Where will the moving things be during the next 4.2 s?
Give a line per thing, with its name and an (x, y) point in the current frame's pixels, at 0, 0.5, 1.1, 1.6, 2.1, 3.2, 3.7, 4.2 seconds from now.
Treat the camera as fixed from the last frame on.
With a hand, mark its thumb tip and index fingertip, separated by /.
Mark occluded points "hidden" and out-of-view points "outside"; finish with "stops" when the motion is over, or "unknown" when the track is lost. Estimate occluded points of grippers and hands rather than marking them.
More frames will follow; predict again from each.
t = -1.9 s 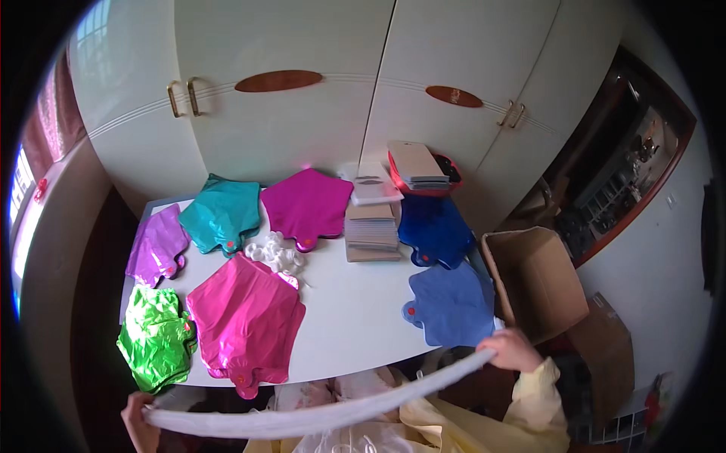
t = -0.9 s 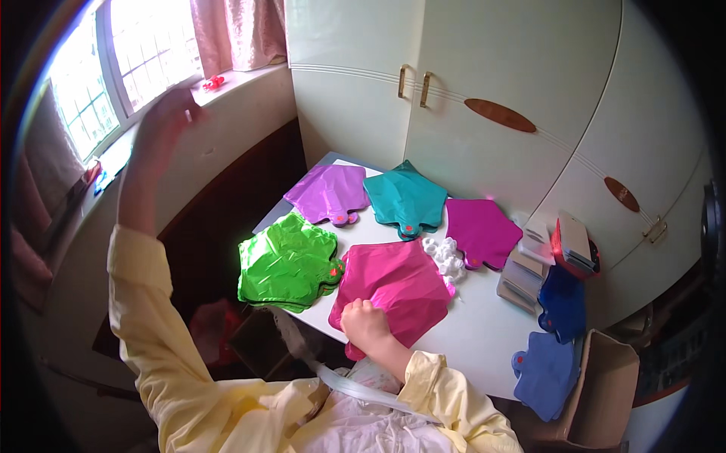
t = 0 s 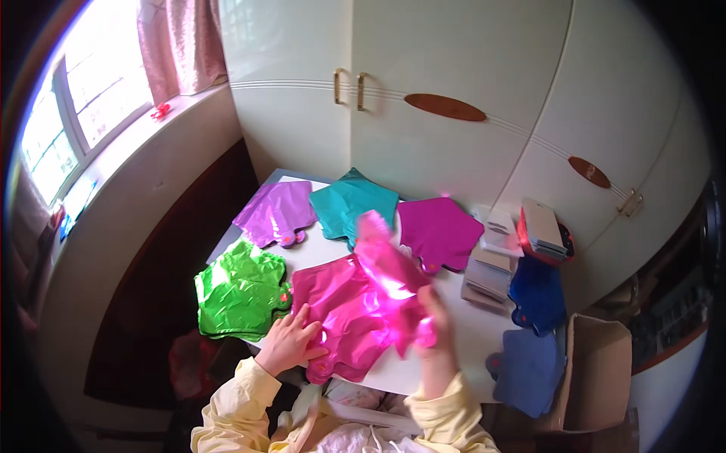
pink star foil balloon: (394, 277) (438, 344) (448, 344) stops
left hand: (324, 353)/(317, 325) (330, 343)/(323, 319) (401, 204)/(396, 193) (300, 104)/(312, 108) (516, 331)/(543, 314) (424, 393)/(432, 356) (426, 394)/(434, 358) (497, 373)/(510, 358)
right hand: (426, 291)/(415, 287) (403, 385)/(409, 381) (318, 335)/(323, 320) outside (467, 256)/(473, 247) (496, 354)/(505, 353) (510, 356)/(511, 358) (514, 357)/(516, 359)

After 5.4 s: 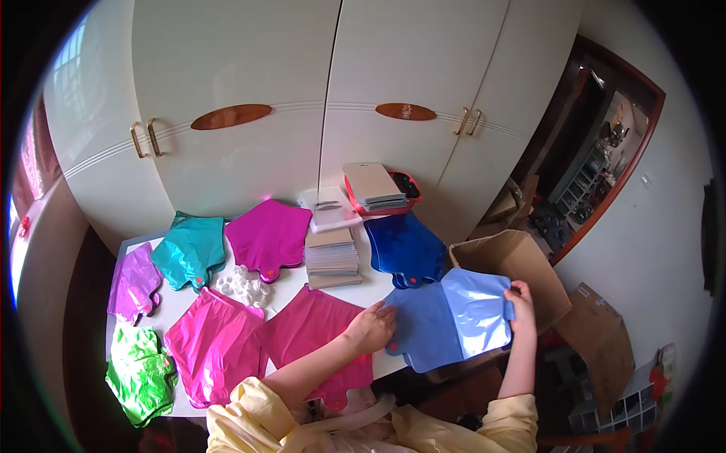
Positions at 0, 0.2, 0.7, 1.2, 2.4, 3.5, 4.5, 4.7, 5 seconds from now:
light blue star foil balloon: (476, 309) (518, 300) (449, 244) (416, 253) (407, 153) (275, 229) (283, 228) stops
dark blue star foil balloon: (405, 248) (405, 248) (405, 248) (405, 248) (372, 117) (234, 233) (239, 224) stops
magenta star foil balloon: (269, 237) (269, 237) (269, 237) (269, 237) (269, 237) hidden (248, 247) stops
left hand: (388, 331)/(391, 320) (395, 333)/(404, 321) (389, 339)/(399, 326) (392, 341)/(398, 328) (345, 267)/(341, 252) (245, 282)/(240, 272) (253, 268)/(249, 258) stops
right hand: (505, 291)/(512, 283) (553, 272)/(560, 266) (403, 266)/(404, 262) (374, 260)/(377, 260) (374, 170)/(362, 165) (259, 262)/(257, 258) (257, 258)/(265, 254) stops

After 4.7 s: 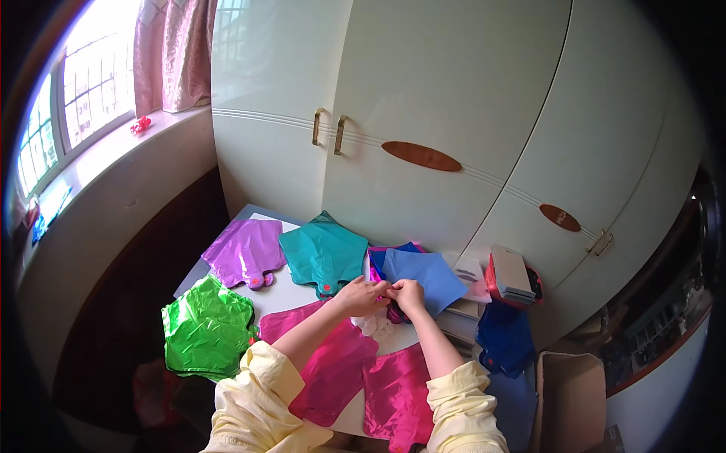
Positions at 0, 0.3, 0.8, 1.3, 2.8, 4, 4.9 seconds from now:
light blue star foil balloon: (424, 279) (423, 279) (452, 255) (492, 219) (351, 258) (430, 204) (257, 244)
dark blue star foil balloon: (383, 257) (383, 258) (423, 226) (477, 182) (305, 242) (412, 172) (215, 251)
magenta star foil balloon: (374, 275) (376, 278) (439, 264) (453, 210) (309, 262) (389, 175) hidden
teal star foil balloon: (323, 254) (323, 254) (323, 254) (323, 254) (323, 254) (374, 226) hidden
left hand: (386, 301)/(382, 290) (382, 301)/(377, 290) (391, 305)/(382, 293) (374, 289)/(365, 277) (304, 280)/(303, 265) (303, 290)/(301, 270) (235, 297)/(221, 278)
right hand: (383, 290)/(390, 289) (383, 288)/(387, 289) (469, 251)/(467, 254) (456, 208)/(454, 201) (311, 269)/(314, 266) (384, 196)/(383, 192) (237, 282)/(241, 283)

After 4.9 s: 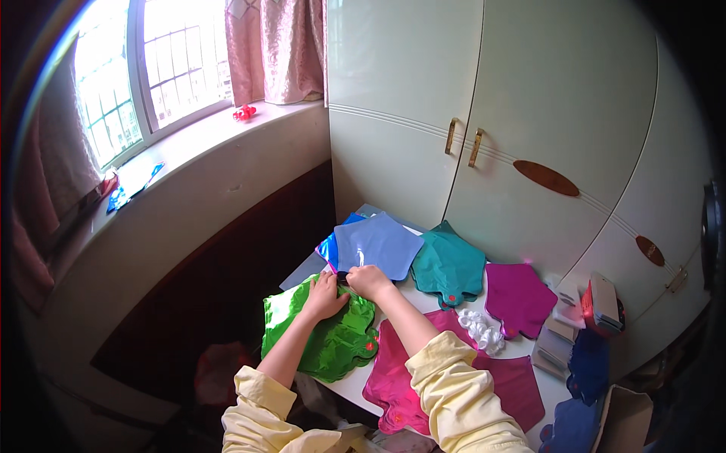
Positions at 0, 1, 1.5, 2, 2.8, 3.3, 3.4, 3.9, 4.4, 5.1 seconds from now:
light blue star foil balloon: (378, 246) (391, 249) (378, 273) (360, 305) (352, 306) (352, 302) (354, 299) (448, 326) (597, 350) (499, 412)
dark blue star foil balloon: (331, 247) (340, 242) (323, 273) (301, 315) (302, 319) (299, 315) (299, 311) hidden hidden (456, 386)
lilac star foil balloon: hidden (342, 261) (453, 208) hidden hidden hidden hidden (444, 292) hidden hidden
green star foil balloon: (323, 332) (323, 332) (323, 332) (323, 332) (318, 366) (312, 352) (313, 342) (455, 221) (633, 335) (484, 390)
left hand: (348, 296)/(334, 275) (350, 286)/(349, 274) (352, 284)/(352, 272) (308, 331)/(303, 298) (294, 339)/(288, 320) (325, 361)/(313, 341) (334, 365)/(314, 334) (342, 370)/(325, 331) (488, 419)/(488, 362) (452, 414)/(458, 399)
right hand: (351, 281)/(355, 282) (360, 268)/(367, 267) (463, 194)/(467, 199) (342, 357)/(342, 357) (349, 354)/(346, 351) (343, 344)/(342, 340) (345, 339)/(344, 336) (494, 239)/(492, 236) (574, 395)/(578, 392) outside/(518, 444)

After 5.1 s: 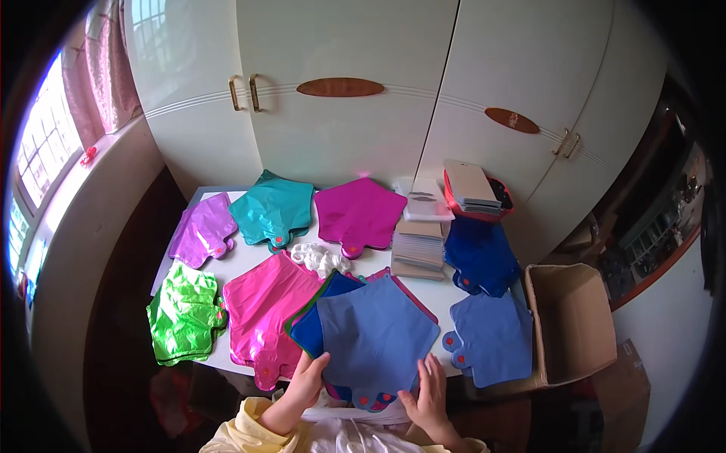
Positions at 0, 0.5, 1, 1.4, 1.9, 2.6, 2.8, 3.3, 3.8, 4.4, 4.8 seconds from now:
light blue star foil balloon: (375, 336) (387, 331) (380, 329) (383, 331) (375, 334) (360, 349) (358, 346) (361, 346) (368, 345) (357, 346) (360, 344)
dark blue star foil balloon: (312, 325) (330, 327) (322, 327) (322, 330) (318, 330) (296, 343) (295, 340) (297, 341) (302, 337) hidden hidden
green star foil balloon: (293, 323) (303, 326) (312, 329) (312, 332) (306, 325) hidden hidden hidden hidden (318, 302) (323, 300)
left hand: (325, 354)/(328, 336) (335, 344)/(341, 344) (288, 382)/(292, 355) (274, 374)/(279, 350) (339, 393)/(350, 390) (337, 385)/(356, 386) (315, 387)/(363, 387) (339, 397)/(367, 393) (351, 399)/(366, 407) (353, 392)/(375, 401) (365, 399)/(368, 407)
right hand: (395, 392)/(417, 364) (400, 374)/(418, 347) (376, 396)/(389, 361) (371, 402)/(365, 375) (390, 328)/(406, 298) (382, 328)/(401, 301) (384, 327)/(399, 302) (386, 413)/(384, 406) (364, 423)/(363, 418) (375, 320)/(378, 295) (378, 310)/(385, 286)

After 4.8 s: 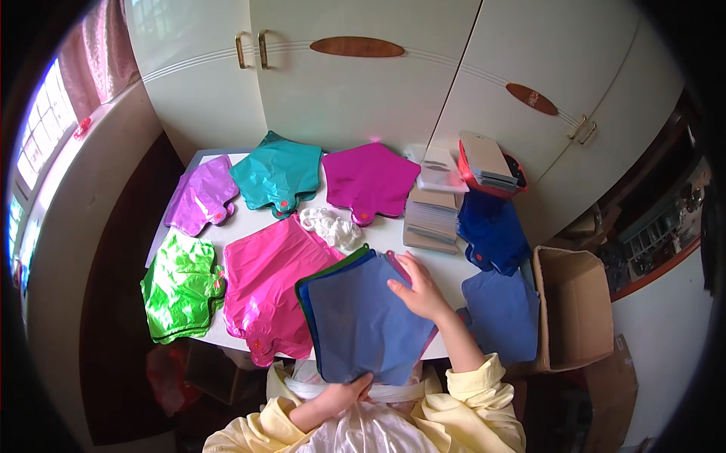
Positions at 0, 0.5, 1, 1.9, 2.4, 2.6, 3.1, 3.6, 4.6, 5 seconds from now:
light blue star foil balloon: (369, 318) (374, 328) (365, 326) (370, 327) (378, 329) (377, 329) (379, 326) (382, 319) (385, 317) (392, 311)
left hand: (371, 376)/(374, 384) (361, 386)/(371, 394) (359, 379)/(377, 385) (348, 362)/(361, 366) (366, 382)/(374, 386) (361, 369)/(382, 382) (369, 377)/(378, 382) (363, 367)/(369, 365) (386, 364)/(397, 377) (391, 357)/(403, 372)
right hand: (389, 282)/(396, 256) (382, 265)/(387, 255) (360, 252)/(363, 255) (370, 261)/(376, 265) (384, 264)/(386, 264) (387, 264)/(387, 263) (393, 264)/(393, 260) (423, 217)/(425, 237) (392, 279)/(402, 260) (386, 304)/(387, 282)

